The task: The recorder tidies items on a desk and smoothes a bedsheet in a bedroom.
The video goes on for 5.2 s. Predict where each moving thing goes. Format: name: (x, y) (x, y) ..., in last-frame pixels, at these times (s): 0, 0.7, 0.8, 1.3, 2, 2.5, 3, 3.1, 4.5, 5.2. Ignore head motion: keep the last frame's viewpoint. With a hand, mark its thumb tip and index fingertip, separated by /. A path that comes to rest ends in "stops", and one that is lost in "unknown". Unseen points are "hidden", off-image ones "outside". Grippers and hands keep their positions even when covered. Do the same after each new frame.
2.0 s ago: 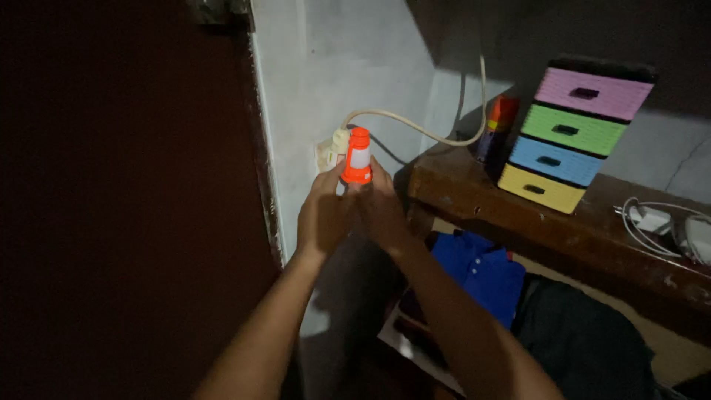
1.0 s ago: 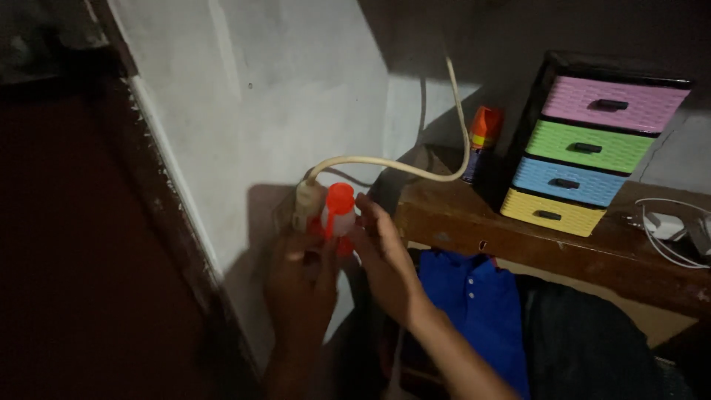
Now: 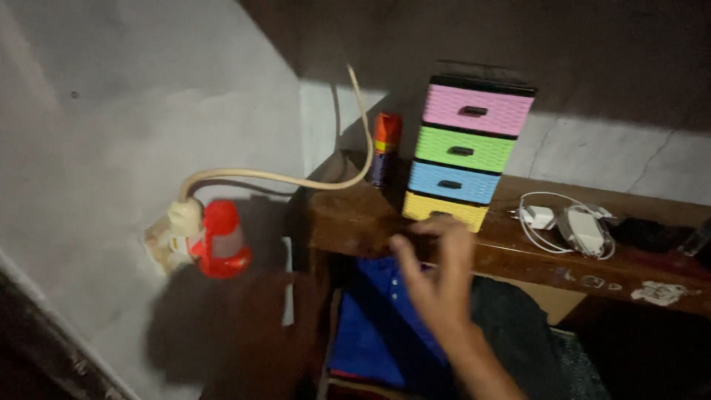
small multicolored four-drawer organizer: (465, 149) (457, 150) (460, 150) (455, 148) (451, 149) (445, 150) (443, 150) (442, 149) (426, 158) (426, 158)
left hand: (313, 274)/(295, 255) (443, 223)/(404, 176) (441, 224)/(405, 176) (433, 220)/(402, 177) (437, 226)/(405, 178) (435, 227)/(405, 180) (436, 228)/(407, 182) (435, 229)/(406, 182) (481, 391)/(475, 347) (493, 386)/(484, 343)
right hand: (397, 242)/(417, 229) (448, 222)/(508, 181) (448, 223)/(510, 182) (452, 219)/(506, 180) (451, 229)/(502, 186) (454, 229)/(502, 188) (454, 231)/(498, 191) (455, 230)/(497, 191) (473, 326)/(472, 303) (487, 308)/(492, 286)

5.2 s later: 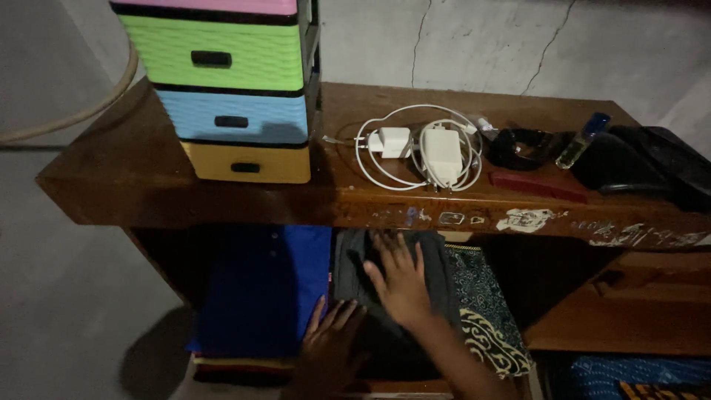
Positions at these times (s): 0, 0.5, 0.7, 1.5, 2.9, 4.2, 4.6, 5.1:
left hand: (370, 354)/(364, 305) (409, 327)/(399, 292) (413, 326)/(403, 291) (399, 331)/(393, 295) outside/(697, 391) outside outside outside
right hand: (367, 265)/(379, 234) (412, 291)/(418, 264) (426, 283)/(435, 259) (475, 279)/(510, 243) outside outside outside outside

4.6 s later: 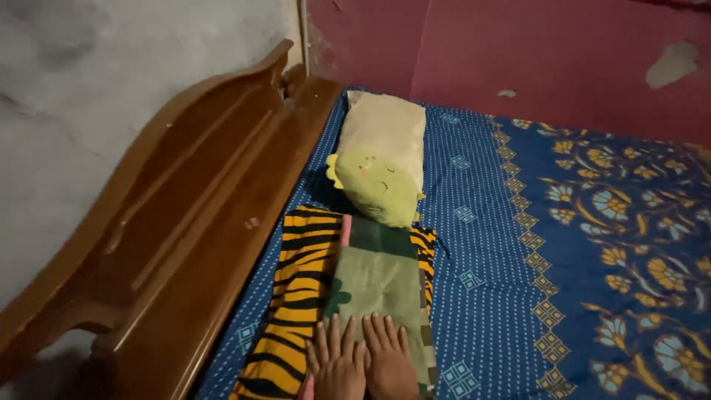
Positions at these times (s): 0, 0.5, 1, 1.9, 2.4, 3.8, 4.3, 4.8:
left hand: (362, 343)/(349, 315) (372, 345)/(361, 316) (372, 345)/(364, 322) (381, 348)/(366, 322) (375, 348)/(359, 312) (391, 323)/(379, 294) (392, 314)/(385, 283) (391, 315)/(382, 283)
right hand: (365, 347)/(368, 317) (371, 285)/(386, 257) (371, 246)/(385, 221) (357, 299)/(363, 265) (358, 289)/(366, 260) (364, 278)/(364, 256) (413, 262)/(427, 251) (385, 293)/(393, 267)

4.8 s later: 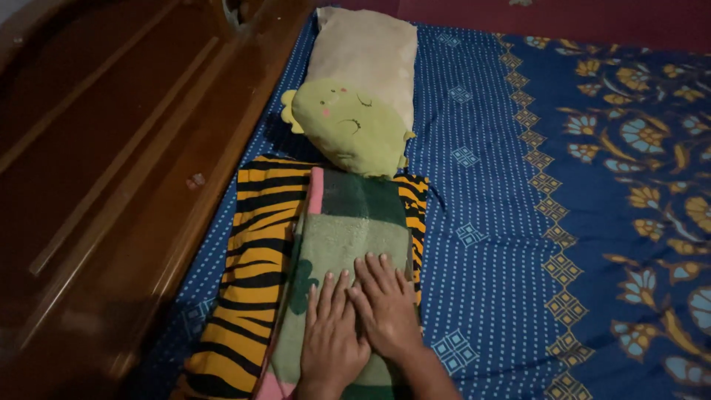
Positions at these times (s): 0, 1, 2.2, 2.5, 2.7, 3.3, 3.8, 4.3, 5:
folded green and pink blanket: (348, 283) (348, 283) (365, 316) (363, 316) (364, 315) (333, 313) (335, 306) stops
left hand: (364, 321)/(352, 280) (340, 380)/(320, 329) (337, 377)/(297, 352) (339, 343)/(280, 322) (336, 342)/(293, 326) (286, 348)/(251, 307) (359, 344)/(338, 298) (365, 347)/(345, 301) (360, 346)/(341, 303)
right hand: (356, 292)/(365, 257) (384, 371)/(409, 329) (390, 313)/(394, 302) (383, 309)/(407, 290) (382, 310)/(394, 291) (353, 332)/(376, 308) (316, 301)/(318, 265) (317, 246)/(328, 212) (330, 223)/(351, 194)

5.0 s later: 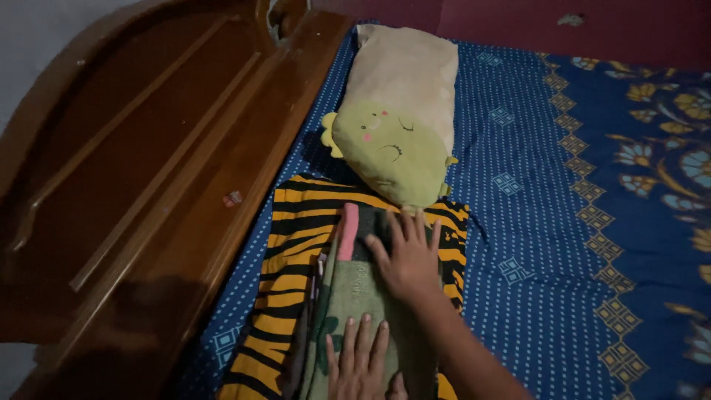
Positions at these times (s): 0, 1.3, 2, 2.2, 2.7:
left hand: (398, 371)/(380, 325) (396, 362)/(383, 310) (401, 363)/(386, 312) (401, 365)/(387, 314) outside/(382, 356)
right hand: (372, 241)/(394, 212) (448, 327)/(460, 305) (444, 396)/(444, 361) outside/(440, 378) outside

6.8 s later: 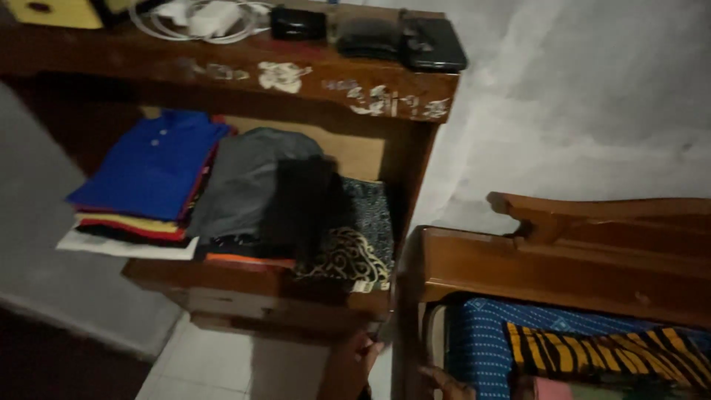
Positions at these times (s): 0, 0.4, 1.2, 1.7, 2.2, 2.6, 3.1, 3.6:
left hand: (377, 343)/(365, 353) (346, 340)/(339, 350) (445, 350)/(440, 354) (516, 362)/(503, 358) (585, 394)/(583, 395) outside outside outside

